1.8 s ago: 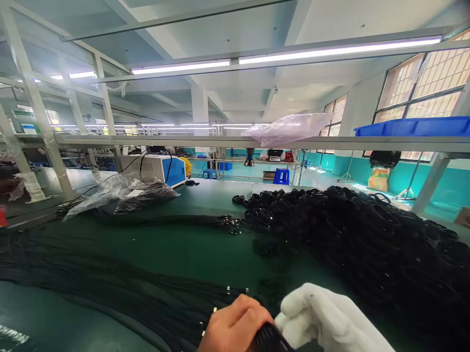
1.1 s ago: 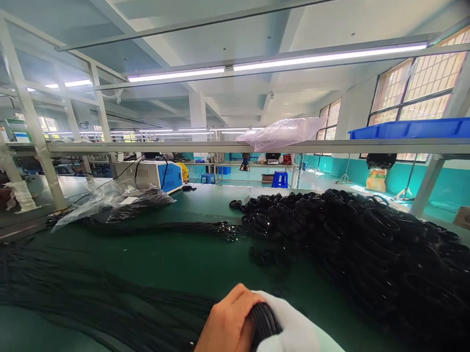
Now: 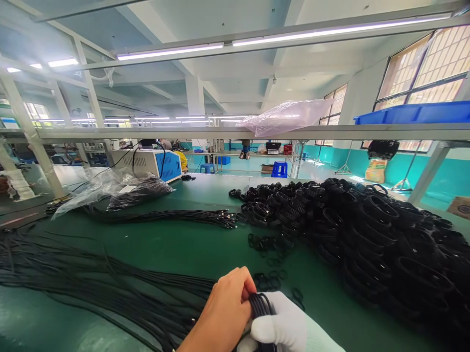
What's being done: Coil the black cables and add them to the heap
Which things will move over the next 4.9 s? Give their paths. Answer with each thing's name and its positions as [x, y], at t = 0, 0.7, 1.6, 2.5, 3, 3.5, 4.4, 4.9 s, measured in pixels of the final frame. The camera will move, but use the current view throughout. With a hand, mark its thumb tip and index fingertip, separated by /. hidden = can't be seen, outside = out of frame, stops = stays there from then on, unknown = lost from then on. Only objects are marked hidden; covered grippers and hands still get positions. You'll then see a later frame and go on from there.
black cable: [262, 318] [264, 311] [264, 315] [297, 275] [282, 280] [287, 301] [265, 307] [290, 299]
small black elastic band: hidden hidden hidden [262, 276] [265, 277] [275, 318] [272, 327] [274, 318]
left hand: [246, 303]/[250, 300] [257, 346]/[257, 344] [243, 301]/[256, 281] [254, 284]/[258, 285] [264, 281]/[259, 290] [266, 319]/[258, 317] [261, 341]/[265, 299] [267, 317]/[261, 329]
right hand: [250, 332]/[234, 322] [260, 299]/[246, 305] [253, 317]/[244, 325] [294, 260]/[279, 259] [262, 277]/[266, 269] [272, 312]/[273, 312] [253, 320]/[257, 267] [282, 313]/[270, 295]

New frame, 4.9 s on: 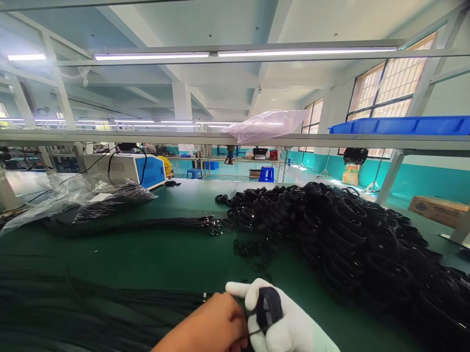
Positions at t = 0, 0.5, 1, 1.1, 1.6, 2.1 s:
black cable: [269, 310] [254, 323] [246, 322] [242, 318] [236, 306] [236, 308]
left hand: [248, 332]/[242, 346] [233, 311]/[258, 302] [237, 298]/[250, 297] [230, 295]/[245, 292] [232, 287]/[237, 286] [239, 314]/[234, 323]
right hand: [260, 327]/[250, 307] [248, 321]/[243, 325] [249, 304]/[231, 324] [248, 298]/[230, 314] [233, 324]/[226, 295] [232, 342]/[225, 311]

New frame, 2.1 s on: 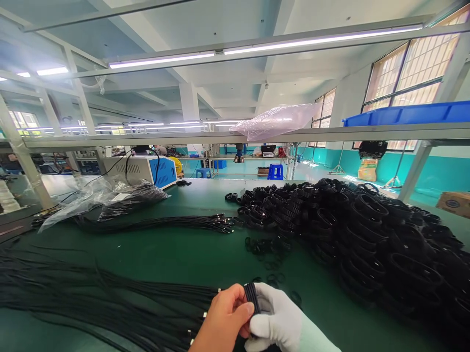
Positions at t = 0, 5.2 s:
left hand: [256, 307]/[250, 315] [130, 251]/[145, 242]

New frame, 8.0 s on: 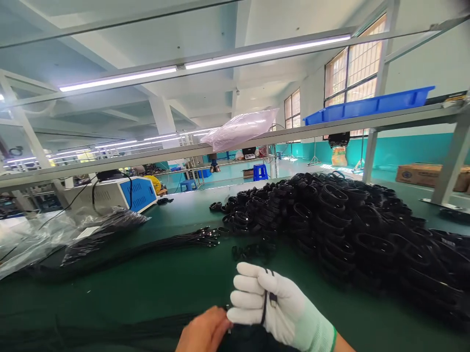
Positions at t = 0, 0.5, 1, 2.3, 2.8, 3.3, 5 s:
black cable: [267, 301] [246, 327] [250, 325] [249, 317] [245, 332] [249, 323] hidden
right hand: [262, 280]/[256, 285] [241, 350]/[221, 346] [239, 313]/[229, 306] [238, 311]/[230, 298] [241, 328]/[228, 316] [233, 318]/[228, 303] unknown

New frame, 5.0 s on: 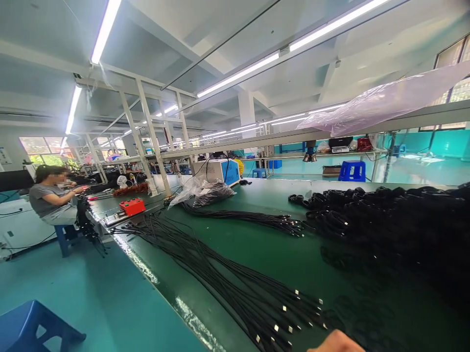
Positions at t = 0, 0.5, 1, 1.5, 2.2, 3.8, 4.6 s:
black cable: hidden hidden outside [374, 351] [359, 350] hidden [372, 329]

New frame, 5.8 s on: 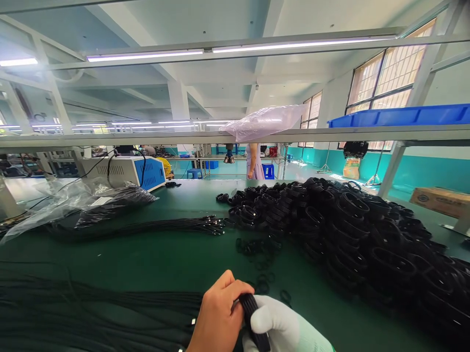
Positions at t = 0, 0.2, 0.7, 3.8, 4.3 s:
black cable: [254, 321] [249, 318] [239, 305] hidden hidden
black cable: hidden hidden hidden [160, 326] [239, 333]
left hand: [234, 301]/[255, 298] [239, 294]/[253, 295] [223, 296]/[235, 276] [152, 333]/[161, 338] [227, 324]/[236, 333]
right hand: [251, 318]/[235, 317] [252, 305]/[231, 316] [237, 302]/[232, 300] unknown

